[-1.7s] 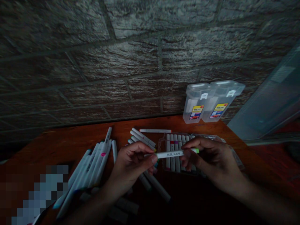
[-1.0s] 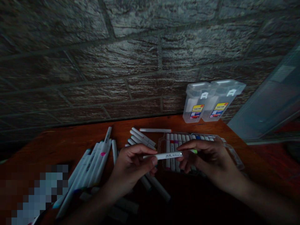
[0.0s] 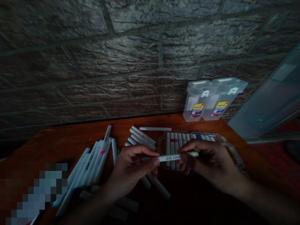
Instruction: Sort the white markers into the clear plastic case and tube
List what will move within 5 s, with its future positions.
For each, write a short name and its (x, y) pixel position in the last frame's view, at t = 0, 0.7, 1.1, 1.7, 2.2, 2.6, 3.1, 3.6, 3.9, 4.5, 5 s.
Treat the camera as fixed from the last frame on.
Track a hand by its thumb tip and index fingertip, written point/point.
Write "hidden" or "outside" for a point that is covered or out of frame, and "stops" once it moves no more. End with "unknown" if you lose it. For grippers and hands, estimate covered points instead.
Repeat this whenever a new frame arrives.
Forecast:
white marker with green end: (171, 157) (170, 155) (171, 158) (172, 166) (176, 172) (173, 170) (166, 163) (161, 155) stops
left hand: (162, 161)/(160, 158) (162, 162)/(162, 154) (161, 154)/(162, 162) (167, 168)/(166, 166) (167, 175)/(174, 172) (169, 171)/(170, 170) (160, 157)/(162, 161) (153, 148)/(154, 151) stops
right hand: (180, 157)/(178, 158) (181, 154)/(180, 157) (181, 158)/(178, 159) (174, 170)/(171, 166) (172, 175)/(174, 176) (173, 174)/(173, 173) (176, 166)/(173, 163) (180, 162)/(176, 157) (182, 160)/(175, 154) (181, 165)/(177, 157) (184, 159)/(176, 155)

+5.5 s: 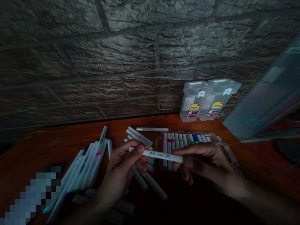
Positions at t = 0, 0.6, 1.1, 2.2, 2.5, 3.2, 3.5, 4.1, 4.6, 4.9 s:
white marker with green end: (157, 155) (158, 151) (158, 150) (165, 150) (165, 148) (168, 151) (168, 153) (173, 166) (172, 165) (169, 161)
left hand: (148, 146)/(147, 151) (145, 144)/(149, 149) (146, 146)/(152, 148) (144, 157)/(152, 150) (148, 152)/(153, 147) (154, 155)/(155, 152) (155, 156)/(154, 154) (162, 171)/(164, 168) (160, 169)/(164, 167) (156, 162)/(160, 161)
right hand: (185, 162)/(174, 153) (185, 152)/(176, 147) (180, 150)/(174, 145) (183, 142)/(182, 145) (185, 141)/(184, 146) (181, 151)/(180, 149) (177, 154)/(177, 151) (169, 171)/(174, 167) (170, 171)/(174, 168) (173, 166)/(173, 165)

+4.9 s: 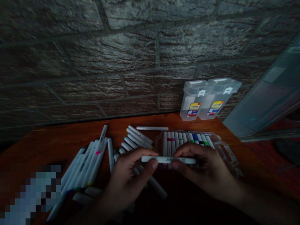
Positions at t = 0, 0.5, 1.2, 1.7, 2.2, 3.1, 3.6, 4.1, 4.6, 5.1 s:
white marker with green end: (169, 160) (161, 151) (158, 150) (159, 148) (162, 144) (167, 144) (167, 145) stops
left hand: (156, 160)/(160, 159) (148, 147)/(149, 153) (144, 144)/(146, 145) (138, 140)/(147, 143) (143, 142)/(150, 141) (145, 153)/(152, 140) (142, 147)/(151, 142) (148, 152)/(155, 142) (149, 149)/(155, 144) (152, 154)/(155, 147)
right hand: (173, 164)/(173, 163) (177, 157)/(175, 154) (182, 157)/(172, 154) (184, 147)/(174, 156) (183, 141)/(179, 144) (183, 138)/(182, 140) (186, 139)/(185, 143) (186, 136)/(185, 141) (188, 138)/(186, 144) (187, 139)/(185, 146)

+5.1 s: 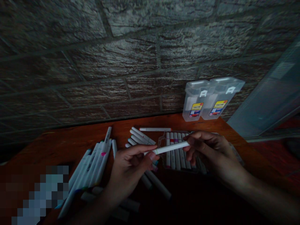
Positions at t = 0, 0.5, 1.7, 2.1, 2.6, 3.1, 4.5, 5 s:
white marker with green end: (171, 148) (169, 150) (175, 168) (175, 170) (172, 165) (164, 154) (166, 146) (170, 145)
left hand: (155, 155)/(158, 148) (156, 155)/(157, 151) (170, 173)/(168, 171) (173, 176)/(174, 172) (163, 162)/(164, 163) (152, 148)/(154, 151) (151, 147)/(154, 144) (148, 151)/(157, 141)
right hand: (189, 139)/(187, 147) (187, 143)/(186, 150) (173, 174)/(176, 171) (172, 174)/(177, 173) (175, 168)/(176, 168) (179, 158)/(178, 157) (184, 141)/(182, 147) (186, 138)/(185, 141)

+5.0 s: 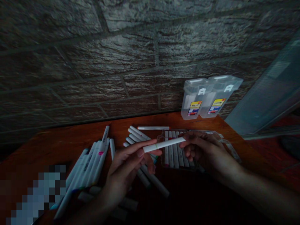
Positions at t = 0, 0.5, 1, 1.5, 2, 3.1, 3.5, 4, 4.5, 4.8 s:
white marker with green end: (168, 143) (169, 144) (169, 145) (168, 146) (171, 156) (178, 167) (175, 162) (168, 153) (163, 149) (162, 147)
left hand: (146, 149)/(155, 140) (147, 150)/(156, 141) (151, 151)/(156, 143) (154, 149)/(155, 144) (160, 159)/(160, 156) (166, 174)/(170, 169) (164, 166)/(165, 163) (156, 151)/(156, 151) (150, 145)/(150, 150) (149, 143)/(150, 146)
right hand: (185, 137)/(183, 139) (185, 136)/(184, 140) (185, 136)/(184, 139) (184, 141)/(185, 146) (175, 157)/(175, 158) (172, 171)/(180, 173) (173, 166)/(176, 167) (177, 156)/(176, 155) (181, 153)/(178, 151) (184, 149)/(178, 147)

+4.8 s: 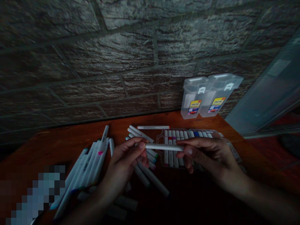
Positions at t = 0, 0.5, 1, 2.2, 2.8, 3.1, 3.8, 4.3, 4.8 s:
white marker with green end: (162, 147) (165, 142) (169, 142) (170, 143) (170, 145) (170, 146) (168, 148) (170, 155) (176, 166)
left hand: (148, 143)/(149, 146) (143, 141)/(150, 139) (146, 149)/(154, 139) (153, 150)/(156, 141) (152, 149)/(153, 146) (155, 152)/(154, 150) (156, 152)/(154, 150) (159, 156)/(158, 154) (166, 172)/(169, 169)
right hand: (183, 149)/(177, 147) (187, 138)/(185, 145) (186, 133)/(186, 137) (190, 132)/(189, 141) (188, 137)/(188, 144) (188, 137)/(187, 145) (186, 138)/(186, 150) (174, 156)/(172, 155) (170, 172)/(176, 170)

